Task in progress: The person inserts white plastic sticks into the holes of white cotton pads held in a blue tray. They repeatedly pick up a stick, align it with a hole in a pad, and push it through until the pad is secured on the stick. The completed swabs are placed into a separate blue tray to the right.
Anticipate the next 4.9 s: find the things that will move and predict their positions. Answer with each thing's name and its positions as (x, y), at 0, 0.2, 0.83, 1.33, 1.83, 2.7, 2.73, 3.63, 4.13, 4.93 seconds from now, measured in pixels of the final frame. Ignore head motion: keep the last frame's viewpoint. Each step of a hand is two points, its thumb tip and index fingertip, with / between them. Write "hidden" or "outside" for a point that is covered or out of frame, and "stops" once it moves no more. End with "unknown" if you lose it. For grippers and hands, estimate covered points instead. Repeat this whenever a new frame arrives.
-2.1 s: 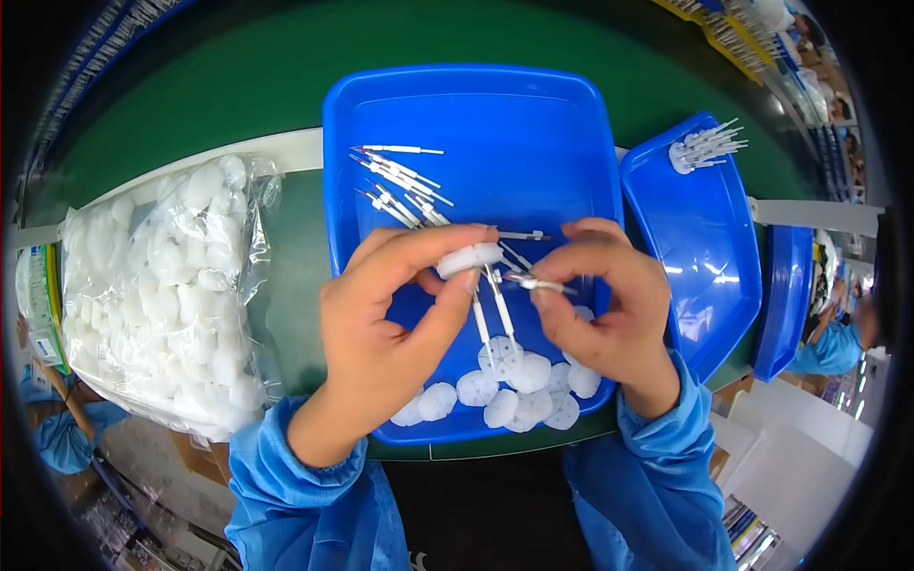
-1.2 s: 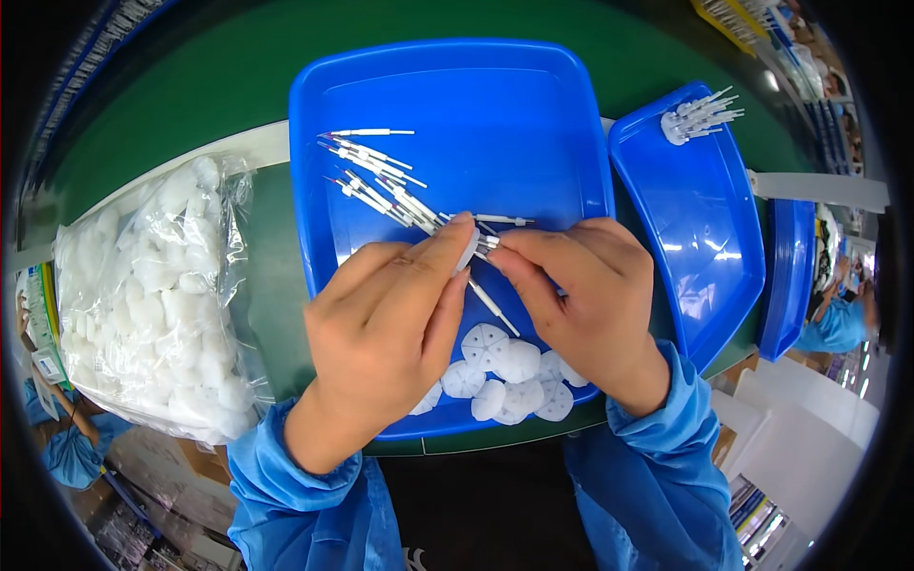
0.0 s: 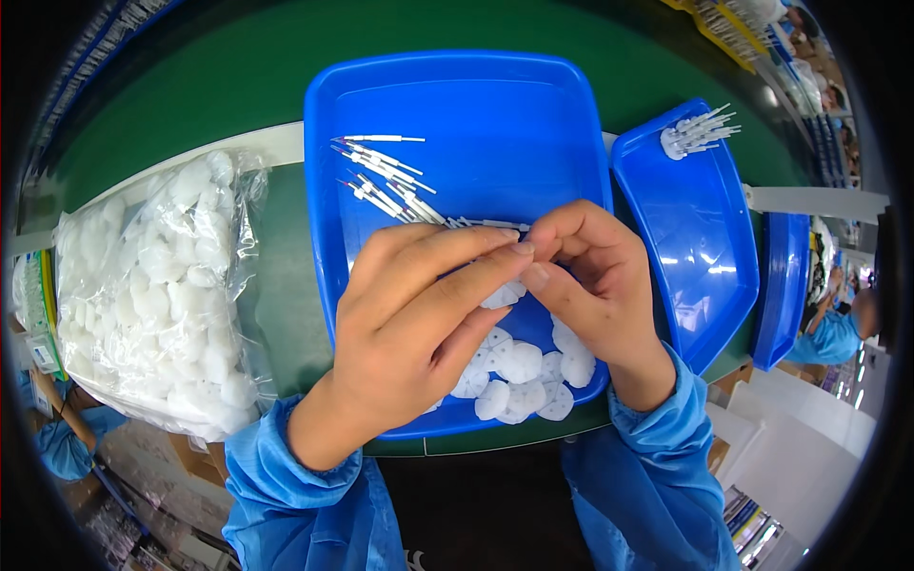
white perforated disc with sticks: (501, 291) (494, 276) (463, 243) (448, 234) (454, 235) (466, 262) (465, 261) (495, 279) (511, 289) (447, 239)
white plastic stick: (497, 224) (497, 224) (510, 261) (507, 256) (517, 263) (492, 248) (492, 248) hidden hidden hidden
white plastic stick: (501, 236) (501, 236) (501, 236) (501, 236) (501, 236) (501, 236) (501, 236) (501, 236) (528, 245) (562, 257)
left hand: (493, 310)/(514, 252) (497, 313)/(503, 249) (447, 267)/(466, 204) (438, 255)/(453, 202) (447, 263)/(455, 205) (468, 293)/(468, 238) (469, 293)/(468, 236) (477, 302)/(502, 247) (489, 307)/(513, 251) (427, 266)/(466, 199)
right hand: (519, 288)/(522, 243) (526, 288)/(535, 252) (532, 265)/(543, 241) (515, 278)/(513, 248) (512, 274)/(512, 246) (492, 269)/(507, 255) (493, 267)/(510, 254) (504, 289)/(505, 236) (525, 272)/(518, 246) (554, 268)/(564, 255)

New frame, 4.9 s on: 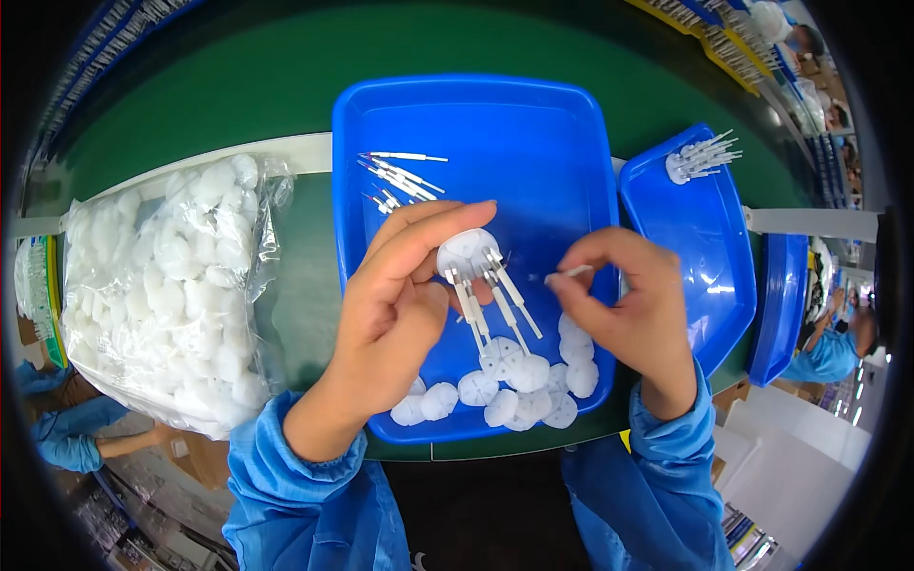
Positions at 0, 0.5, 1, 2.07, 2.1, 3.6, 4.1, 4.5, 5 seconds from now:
white perforated disc with sticks: (467, 254) (480, 256) (495, 264) (497, 284) (500, 287) (505, 314) (709, 194) (678, 194) (665, 174)
white plastic stick: (570, 274) (523, 273) (519, 275) hidden hidden hidden hidden hidden hidden
left hand: (447, 278)/(486, 218) (461, 282)/(475, 221) (475, 286)/(499, 244) (497, 311)/(508, 252) (497, 312)/(511, 253) (496, 321)/(512, 294) (565, 519)/(561, 505) (521, 454)/(532, 439) (519, 517)/(542, 501)
right hand: (561, 285)/(572, 273) (529, 287)/(534, 264) (511, 291)/(527, 279) (526, 298)/(526, 247) (524, 298)/(523, 250) (555, 313)/(557, 298) (712, 203)/(710, 194) (672, 228)/(676, 216) (663, 229)/(658, 210)

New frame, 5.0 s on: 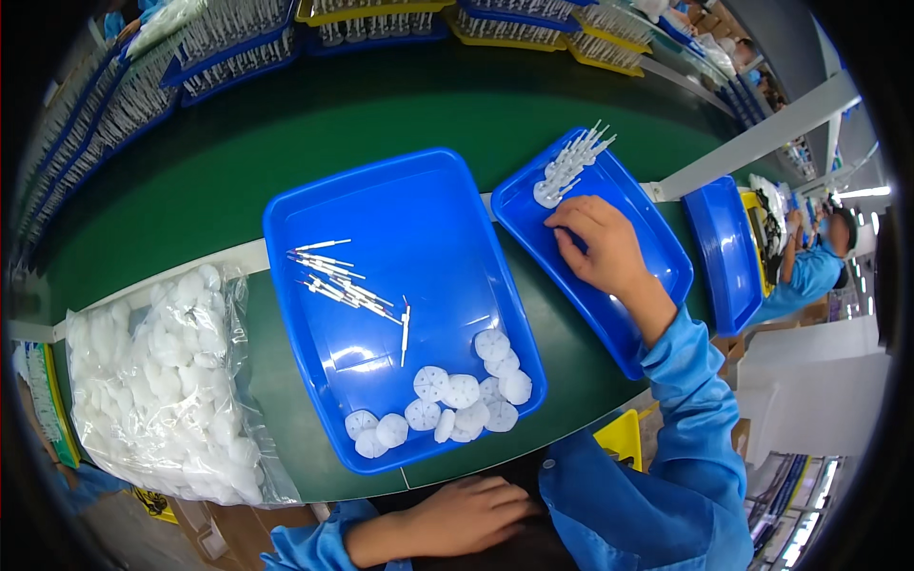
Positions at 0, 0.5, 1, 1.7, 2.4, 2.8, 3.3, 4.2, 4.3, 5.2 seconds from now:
white perforated disc: (391, 430) (391, 430) (401, 430) (393, 298) (365, 302) (387, 315) (384, 311) (398, 322) (399, 322) (415, 329)
white plastic stick: (406, 333) (406, 333) (406, 284) (429, 304) (405, 307) (428, 307) (406, 299) hidden hidden hidden
left hand: (516, 527)/(533, 507) (374, 325)/(367, 327) (407, 442)/(401, 415) (392, 317)/(394, 276) (366, 322)/(366, 282) (377, 333)/(388, 289) (402, 346)/(380, 286) (405, 347)/(389, 294) (405, 346)/(389, 295) (409, 349)/(409, 295)
right hand: (564, 234)/(552, 219) (473, 319)/(453, 308) (400, 301)/(397, 284) (426, 313)/(422, 297) (422, 317)/(410, 300) (413, 321)/(419, 300) (406, 321)/(412, 294) (420, 338)/(407, 295) (420, 340)/(408, 296) (427, 325)/(423, 302)

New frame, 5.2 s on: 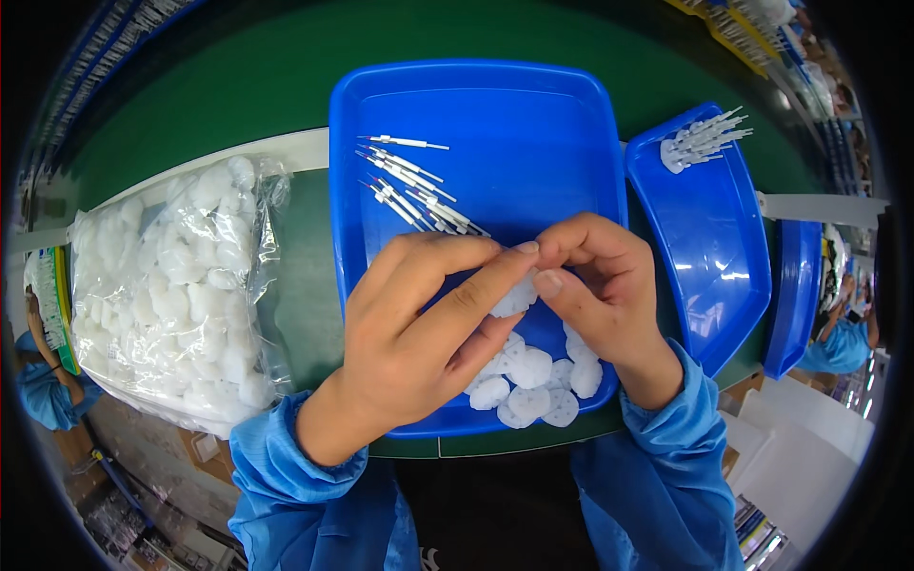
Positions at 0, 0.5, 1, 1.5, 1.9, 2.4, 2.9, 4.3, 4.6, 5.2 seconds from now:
white perforated disc: (514, 293) (505, 299) (468, 268) (453, 243) (449, 244) (469, 251) (481, 267) (503, 286) (508, 291) (515, 296)
white plastic stick: hidden hidden (504, 321) (491, 297) (488, 285) (487, 293) hidden hidden hidden hidden
white plastic stick: (408, 141) (408, 141) (455, 139) (513, 264) (503, 273) (515, 269) (503, 252) hidden hidden hidden
left hand: (491, 310)/(523, 251) (515, 345)/(533, 276) (484, 284)/(499, 231) (457, 265)/(455, 205) (444, 262)/(464, 210) (452, 266)/(480, 221) (465, 280)/(485, 228) (496, 309)/(514, 267) (496, 313)/(507, 257) (499, 316)/(518, 262)
right hand: (526, 288)/(529, 259) (544, 256)/(531, 246) (479, 147)/(489, 139) (523, 284)/(511, 258) (521, 290)/(505, 265) (508, 285)/(508, 264) (504, 268)/(518, 259) (522, 309)/(522, 255) (522, 318)/(525, 261) (528, 308)/(532, 261)

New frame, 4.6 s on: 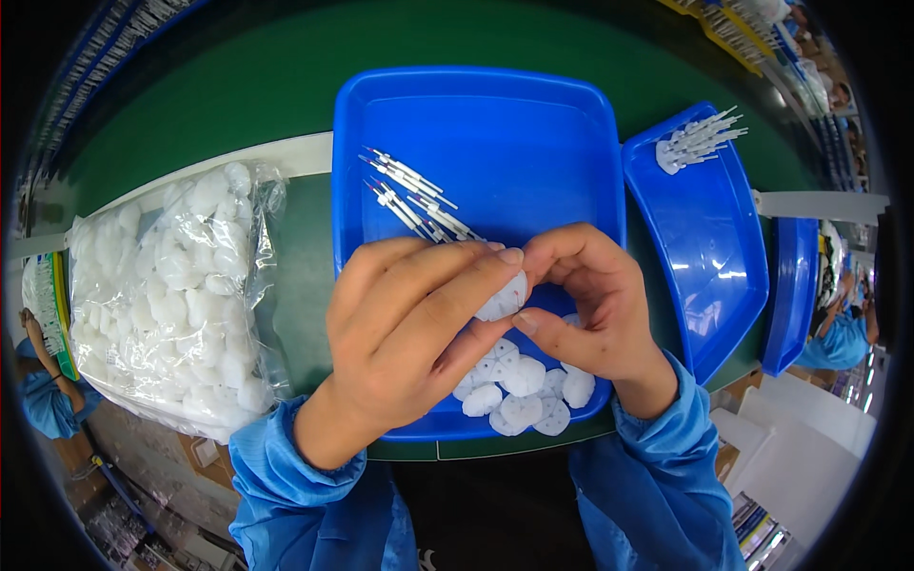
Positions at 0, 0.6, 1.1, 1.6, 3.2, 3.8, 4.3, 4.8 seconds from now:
white perforated disc: (503, 294) (509, 299) (421, 287) (439, 254) (475, 271) (496, 283) (392, 244) (388, 224)
white plastic stick: hidden hidden (421, 355) (462, 321) (517, 313) hidden hidden (390, 306)
white plastic stick: hidden hidden hidden (480, 308) hidden hidden hidden (423, 295)
white plastic stick: hidden hidden (393, 163) (515, 257) (530, 270) hidden hidden (437, 279)
left hand: (491, 316)/(500, 260) (494, 319)/(511, 265) (414, 279)/(433, 239) (443, 270)/(449, 205) (483, 300)/(474, 227) (481, 310)/(500, 254) (408, 276)/(420, 209) (371, 235)/(384, 175)
right hand: (517, 321)/(519, 264) (522, 310)/(526, 264) (429, 169)/(431, 154) (516, 273)/(517, 244) (499, 278)/(509, 254) (515, 289)/(515, 245) (506, 284)/(510, 251) (520, 237)/(516, 224)

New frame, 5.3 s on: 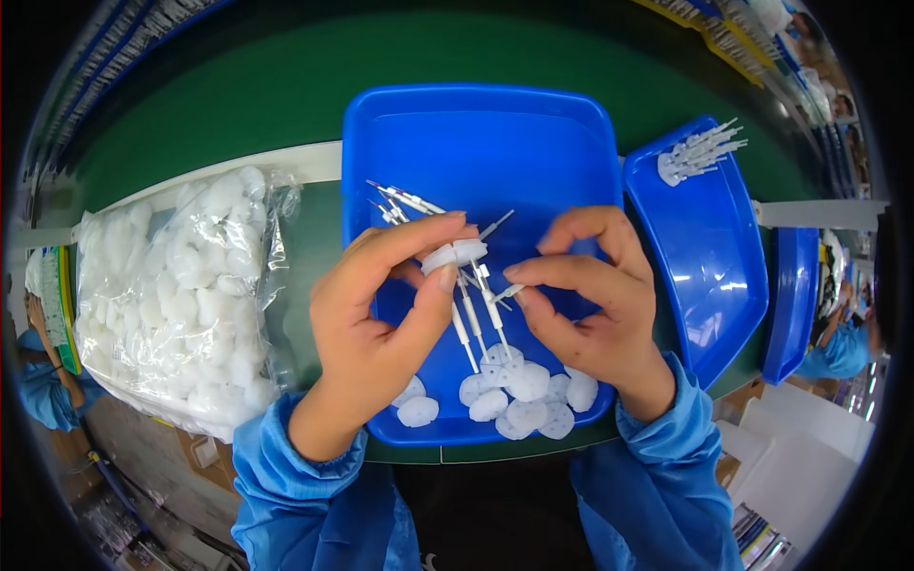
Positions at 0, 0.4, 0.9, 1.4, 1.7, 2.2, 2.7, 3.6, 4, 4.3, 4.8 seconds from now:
white perforated disc: (454, 256) (477, 275) (475, 262) (479, 271) (489, 274) (502, 290) (510, 290) (528, 315) (430, 261) (466, 271) (477, 273)
white plastic stick: (461, 330) (477, 348) hidden hidden hidden hidden hidden hidden hidden hidden hidden
white plastic stick: (471, 314) (491, 337) hidden hidden hidden hidden hidden hidden hidden hidden hidden
white plastic stick: (494, 314) (518, 327) hidden hidden hidden hidden hidden hidden hidden hidden hidden
white plastic stick: (510, 291) (536, 282) (509, 272) (503, 266) (541, 279) hidden hidden hidden hidden hidden hidden
white plastic stick: hidden hidden hidden hidden hidden hidden hidden hidden (472, 279) (553, 264) (516, 284)
left hand: (437, 272)/(448, 220) (466, 294)/(484, 249) (462, 287)/(485, 242) (468, 301)/(479, 253) (496, 313)/(488, 238) (484, 314)/(509, 260) (486, 310)/(514, 264) (503, 327)/(530, 276) (410, 272)/(437, 227) (432, 313)/(483, 237) (456, 300)/(477, 236)
right hand: (530, 291)/(524, 268) (530, 296)/(534, 274) (509, 299)/(515, 277) (503, 279)/(515, 267) (511, 285)/(520, 263) (519, 307)/(522, 261) (520, 311)/(524, 260) (535, 291)/(539, 279) (512, 284)/(502, 268) (539, 282)/(541, 259) (522, 295)/(523, 269)

